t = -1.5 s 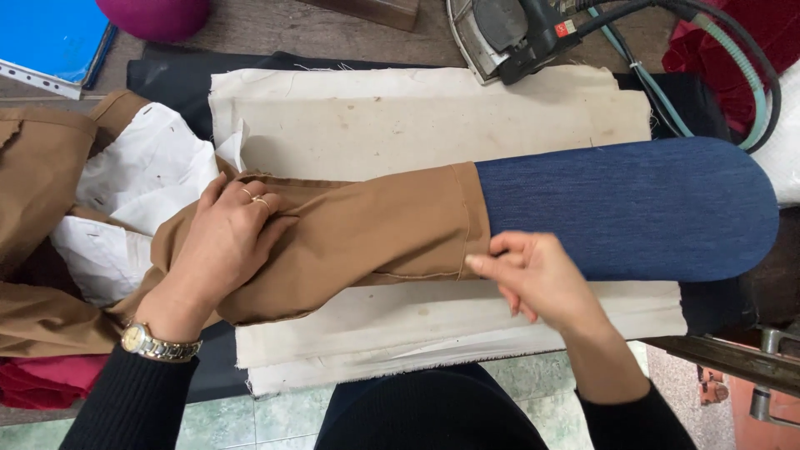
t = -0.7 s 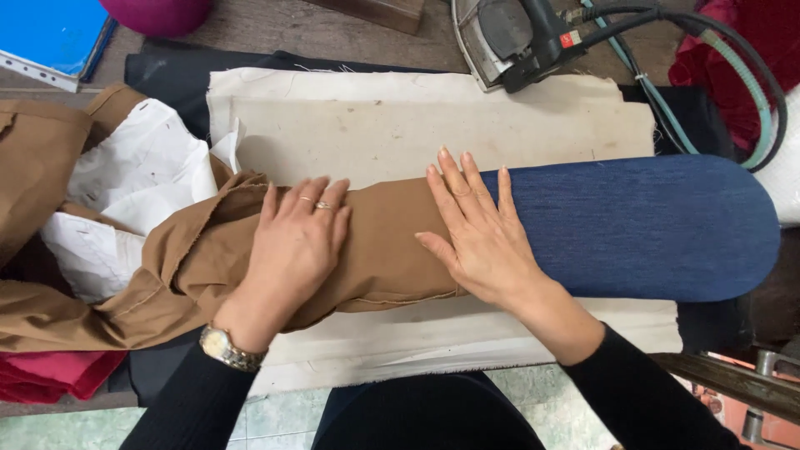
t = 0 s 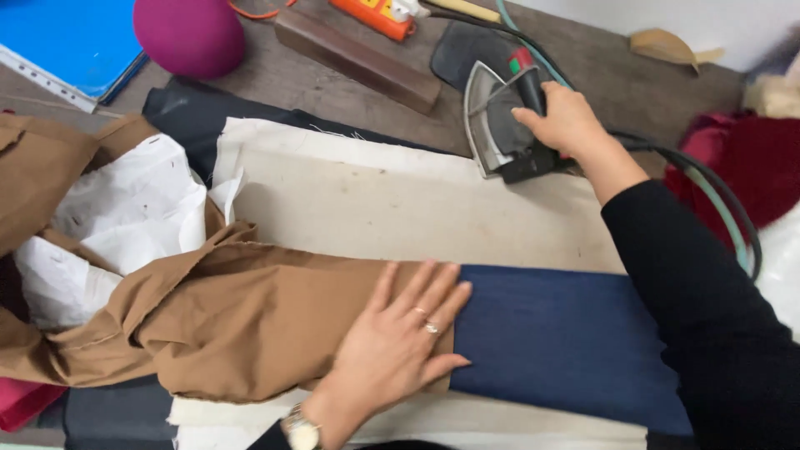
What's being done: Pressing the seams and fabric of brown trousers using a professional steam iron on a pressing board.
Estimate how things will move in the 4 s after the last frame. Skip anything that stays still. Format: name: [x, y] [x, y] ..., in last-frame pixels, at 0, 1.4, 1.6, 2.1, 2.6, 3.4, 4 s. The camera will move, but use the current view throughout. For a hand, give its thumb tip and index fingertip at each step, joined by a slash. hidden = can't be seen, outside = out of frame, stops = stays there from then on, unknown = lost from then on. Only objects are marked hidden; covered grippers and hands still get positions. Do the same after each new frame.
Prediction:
brown trousers: [231, 306] [231, 306] [231, 306] [231, 306] [231, 306] [235, 317] [250, 277]
steam iron: [515, 122] [449, 398] [457, 392] [530, 227] [525, 148] [520, 127] [520, 127]
left hand: [464, 359]/[464, 281] [229, 329]/[228, 295] [227, 330]/[228, 296] [194, 370]/[195, 334] [183, 366]/[179, 331] [221, 337]/[213, 332] [229, 245]/[216, 248]
right hand: [517, 109]/[540, 100] [436, 418]/[463, 399] [439, 397]/[477, 382] [497, 143]/[553, 192] [511, 88]/[534, 115] [459, 316]/[460, 311] [443, 372]/[438, 369]

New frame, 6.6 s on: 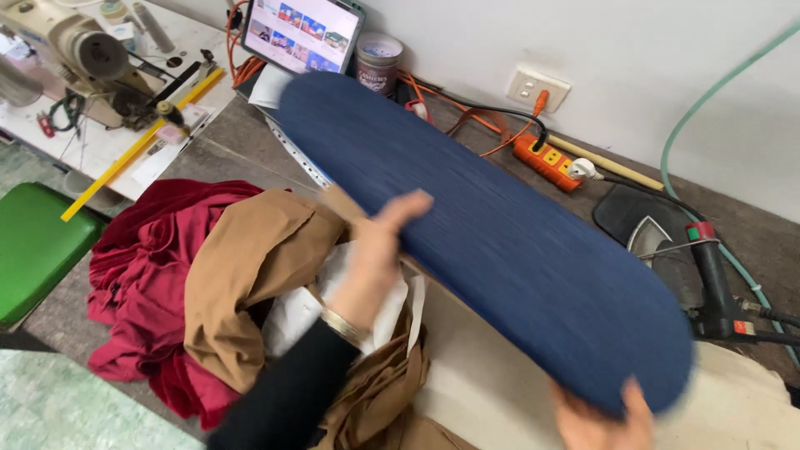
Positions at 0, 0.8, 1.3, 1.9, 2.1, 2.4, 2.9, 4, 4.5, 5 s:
brown trousers: [312, 325] [312, 325] [312, 325] [373, 399] [409, 415] [421, 396] [445, 410] [418, 382] [418, 384] [482, 393]
blue padded sleeve board: [488, 238] [343, 130] [394, 213] [582, 341] stops
left hand: [433, 192]/[412, 186] [287, 115]/[281, 113] [279, 162]/[278, 164] [368, 327]/[357, 323] [264, 319]/[247, 346] [253, 367]/[232, 369] [339, 324]/[334, 295] [392, 352]/[398, 342] [356, 345]/[355, 339] [413, 333]/[411, 335]
right hand: [636, 356]/[569, 343] [445, 201]/[442, 196] [456, 349]/[455, 354] outside outside outside outside outside outside outside

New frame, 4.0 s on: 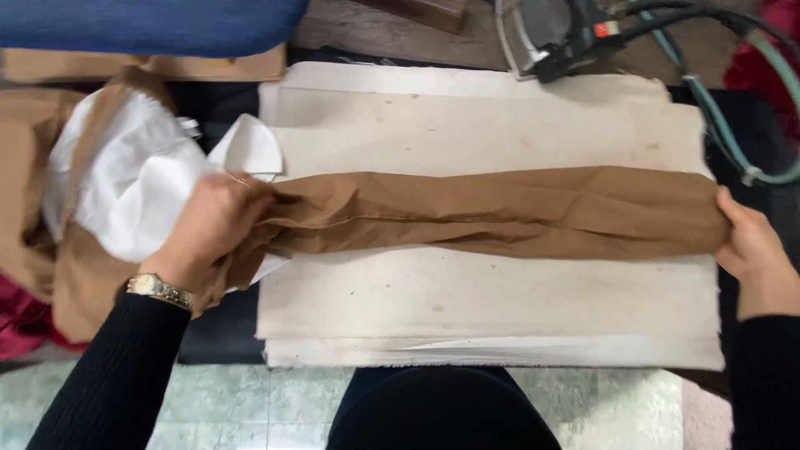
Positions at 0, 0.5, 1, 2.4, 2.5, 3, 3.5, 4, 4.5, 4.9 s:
brown trousers: [288, 212] [276, 211] [356, 197] [315, 217] [318, 217] [309, 164] [329, 192] [320, 173] [320, 140] [298, 217]
left hand: [262, 200]/[266, 189] [238, 215]/[241, 212] [296, 182]/[294, 184] [229, 215]/[213, 226] [213, 207]/[214, 213] unknown
right hand: [719, 188]/[704, 198] [757, 194]/[737, 207] [681, 190]/[653, 191] [686, 203]/[671, 210] [686, 200]/[669, 209] [732, 163]/[711, 168] [682, 197]/[671, 204] [753, 185]/[718, 175] [799, 146]/[781, 154] [712, 169]/[709, 183]

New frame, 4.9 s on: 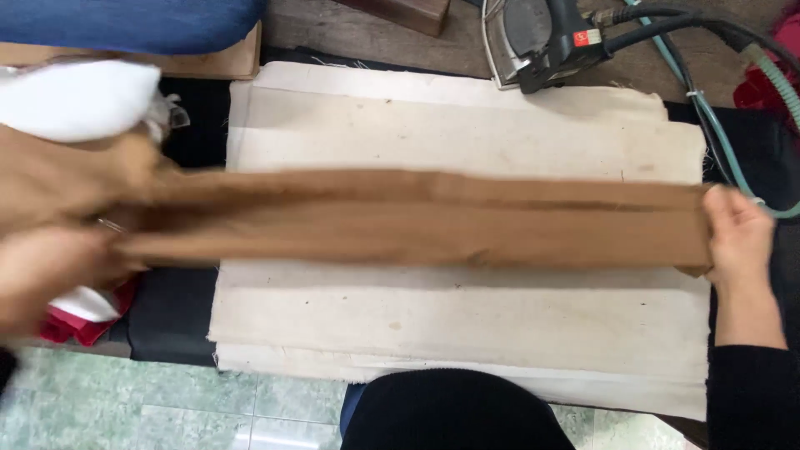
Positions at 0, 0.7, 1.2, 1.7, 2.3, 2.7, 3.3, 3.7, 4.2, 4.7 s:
brown trousers: [238, 215] [260, 244] [275, 244] [287, 214] [284, 207] [290, 220] [278, 235] [274, 224] [272, 224] [281, 225]
left hand: [137, 240]/[127, 217] [194, 207]/[212, 193] [237, 208]/[233, 198] [220, 138]/[218, 131] [317, 264]/[316, 240] [278, 263]/[269, 260] [227, 196]/[214, 196] [229, 179]/[227, 182] [222, 162]/[216, 162] [251, 147]/[244, 148]
right hand: [711, 192]/[707, 207] [676, 215]/[668, 221] [677, 215]/[655, 232] [682, 199]/[654, 207] [678, 260]/[667, 260] [691, 236]/[685, 245] [617, 215]/[632, 214] [247, 274]/[256, 273] [242, 264]/[244, 263] [253, 263]/[252, 262]

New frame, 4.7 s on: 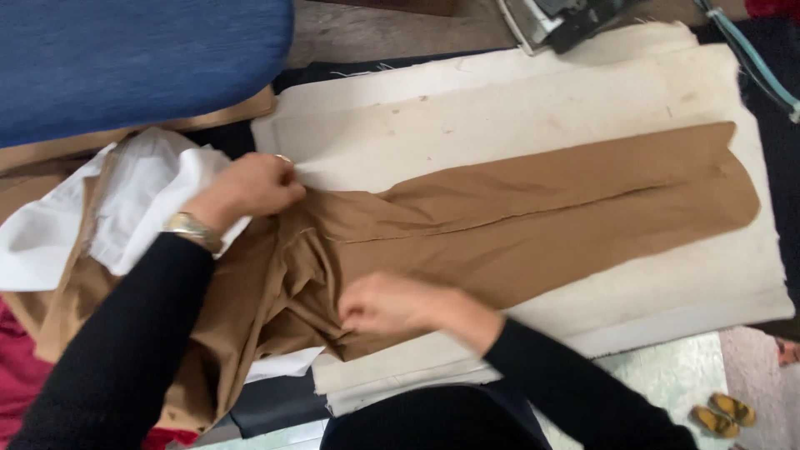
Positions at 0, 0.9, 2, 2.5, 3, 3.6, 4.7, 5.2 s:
brown trousers: [338, 256] [354, 259] [341, 251] [337, 232] [336, 232] [353, 257] stops
steam iron: [562, 19] [562, 19] [562, 19] [562, 19] [562, 19] [562, 19] [562, 19] outside
left hand: [299, 189]/[287, 191] [381, 262]/[383, 216] [396, 297]/[386, 241] [461, 301]/[450, 249] [421, 300]/[460, 255] [537, 228]/[545, 190] [666, 199]/[655, 143] [673, 188]/[649, 142]
right hand: [354, 310]/[350, 309] [694, 142]/[700, 130] [725, 153]/[735, 166] [734, 161]/[748, 173] [732, 164]/[741, 176] [659, 180]/[661, 150] [696, 83]/[695, 55] outside

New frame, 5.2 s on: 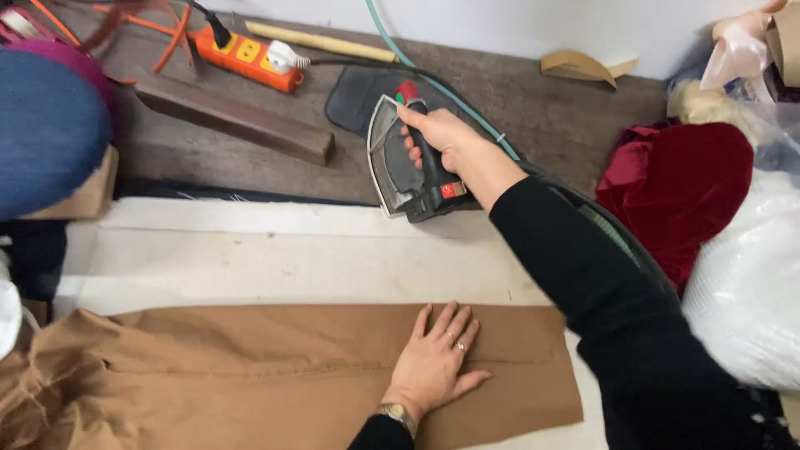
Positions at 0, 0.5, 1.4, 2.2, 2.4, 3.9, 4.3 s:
steam iron: [415, 160] [631, 236] [573, 360] [503, 369] [455, 372] [375, 392] [250, 404]
left hand: [487, 373]/[475, 318] [494, 354]/[483, 314] [487, 367]/[480, 311] [338, 399]/[319, 332] [306, 396]/[299, 337] [223, 392]/[214, 337] [146, 394]/[132, 322]
right hand: [397, 106]/[407, 131] [613, 202]/[683, 239] [580, 359]/[610, 376] [495, 377]/[542, 388] [443, 386]/[478, 390] [337, 400]/[382, 414] [181, 426]/[245, 436]

